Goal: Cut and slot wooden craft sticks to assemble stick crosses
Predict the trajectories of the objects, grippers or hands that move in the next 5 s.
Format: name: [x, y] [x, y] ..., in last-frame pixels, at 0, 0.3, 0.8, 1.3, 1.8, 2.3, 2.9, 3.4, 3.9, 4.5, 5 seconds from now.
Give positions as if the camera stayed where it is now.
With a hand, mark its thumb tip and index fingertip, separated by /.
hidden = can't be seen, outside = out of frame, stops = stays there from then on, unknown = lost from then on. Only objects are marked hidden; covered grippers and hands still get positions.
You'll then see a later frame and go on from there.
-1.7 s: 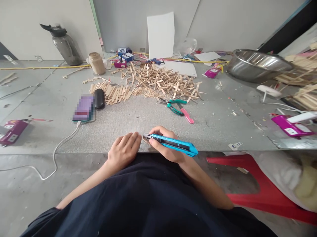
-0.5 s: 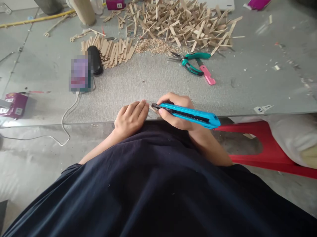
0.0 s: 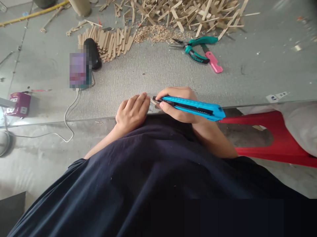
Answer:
blue utility knife: [189, 107] [189, 108] [188, 108] [188, 107] [186, 108] [186, 109] [186, 110] [185, 111] [185, 112] stops
right hand: [159, 104]/[155, 104] [159, 104]/[155, 103] [159, 104]/[154, 103] [157, 104]/[157, 97] [158, 105]/[157, 102] [158, 105]/[158, 103] stops

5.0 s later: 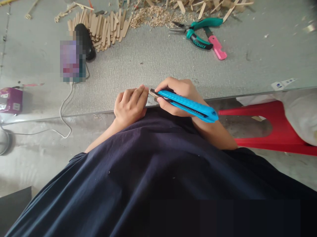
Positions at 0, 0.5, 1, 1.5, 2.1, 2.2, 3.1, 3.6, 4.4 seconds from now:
blue utility knife: [184, 105] [184, 106] [184, 107] [185, 108] [188, 108] [188, 108] [192, 107] [194, 101] [207, 94]
right hand: [157, 101]/[157, 96] [158, 101]/[156, 98] [158, 101]/[156, 98] [159, 100]/[155, 99] [159, 100]/[158, 102] [160, 100]/[158, 103] [161, 100]/[158, 102] [161, 99]/[157, 99] [165, 94]/[164, 91]

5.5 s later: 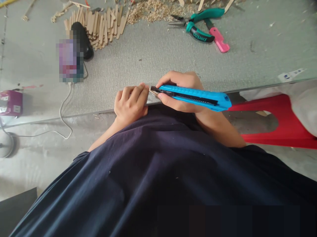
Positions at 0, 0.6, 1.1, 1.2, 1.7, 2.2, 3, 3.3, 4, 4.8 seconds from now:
blue utility knife: [191, 96] [190, 97] [190, 97] [190, 97] [189, 102] [191, 103] [202, 92] [202, 92] [199, 95] [194, 99]
left hand: [144, 100]/[148, 86] [145, 99]/[148, 87] [145, 100]/[148, 87] [146, 100]/[148, 87] [143, 100]/[148, 87] [143, 100]/[147, 87] [143, 100]/[147, 86] [144, 97]/[146, 89] [143, 100]/[151, 95] [143, 99]/[151, 94]
right hand: [157, 95]/[157, 93] [157, 96]/[155, 93] [156, 96]/[156, 93] [156, 97]/[156, 93] [157, 100]/[156, 95] [160, 99]/[158, 96] [163, 95]/[163, 91] [161, 95]/[163, 91] [159, 96]/[159, 92] [157, 96]/[161, 94]

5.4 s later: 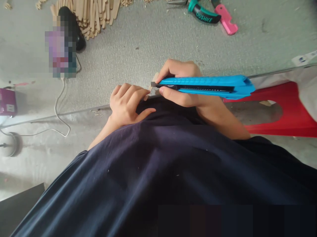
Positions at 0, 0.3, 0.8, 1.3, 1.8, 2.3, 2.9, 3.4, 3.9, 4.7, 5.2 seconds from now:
blue utility knife: [203, 86] [204, 83] [205, 81] [206, 81] [208, 77] [231, 64] [205, 77] [203, 79] [205, 76] [204, 78] [204, 79]
wooden craft stick: [152, 86] [150, 88] [149, 90] [149, 89] [150, 89] [147, 88] [147, 91] stops
left hand: [156, 107]/[150, 92] [154, 104]/[153, 80] [155, 105]/[149, 88] [151, 99]/[150, 85] [152, 103]/[150, 85] [150, 104]/[152, 80] [156, 102]/[158, 82] [157, 102]/[158, 86] [154, 101]/[158, 86] stops
right hand: [158, 91]/[159, 88] [160, 94]/[156, 91] [157, 92]/[152, 93] [158, 88]/[153, 93] [160, 88]/[154, 92] [163, 80]/[160, 85] [158, 86]/[151, 90] [156, 90]/[149, 91] [158, 89]/[151, 91] [156, 92]/[151, 92] [156, 92]/[152, 94]

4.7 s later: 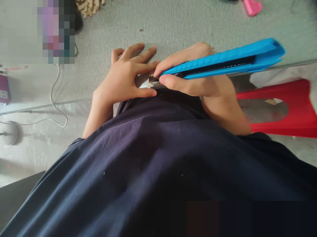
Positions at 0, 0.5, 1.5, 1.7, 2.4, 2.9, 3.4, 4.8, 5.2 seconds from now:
blue utility knife: [217, 64] [217, 65] [215, 64] [214, 69] [217, 62] [221, 58] [220, 58] [229, 48] [221, 51]
wooden craft stick: [150, 82] [149, 83] [149, 82] [149, 82] [148, 83] [149, 83] [149, 84] [155, 78] [154, 80]
left hand: [158, 94]/[163, 75] [155, 93]/[163, 75] [157, 93]/[164, 75] [157, 93]/[163, 73] [155, 93]/[159, 78] [155, 94]/[162, 74] [158, 95]/[158, 73] [153, 90]/[146, 71] [151, 91]/[144, 71]
right hand: [159, 80]/[153, 81] [160, 80]/[155, 83] [157, 82]/[151, 81] [158, 83]/[152, 84] [156, 76]/[152, 81] [156, 78]/[152, 82] [156, 77]/[152, 83] [248, 10]/[193, 62] [262, 18]/[188, 69]

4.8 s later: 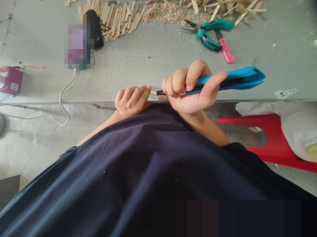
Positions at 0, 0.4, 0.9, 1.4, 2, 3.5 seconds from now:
blue utility knife: [212, 83] [206, 84] [205, 84] [205, 84] [205, 85] [213, 92]
right hand: [221, 65]/[188, 88] [227, 72]/[184, 92] [224, 73]/[181, 94] [230, 71]/[179, 93] [229, 69]/[180, 94] [209, 78]/[188, 99]

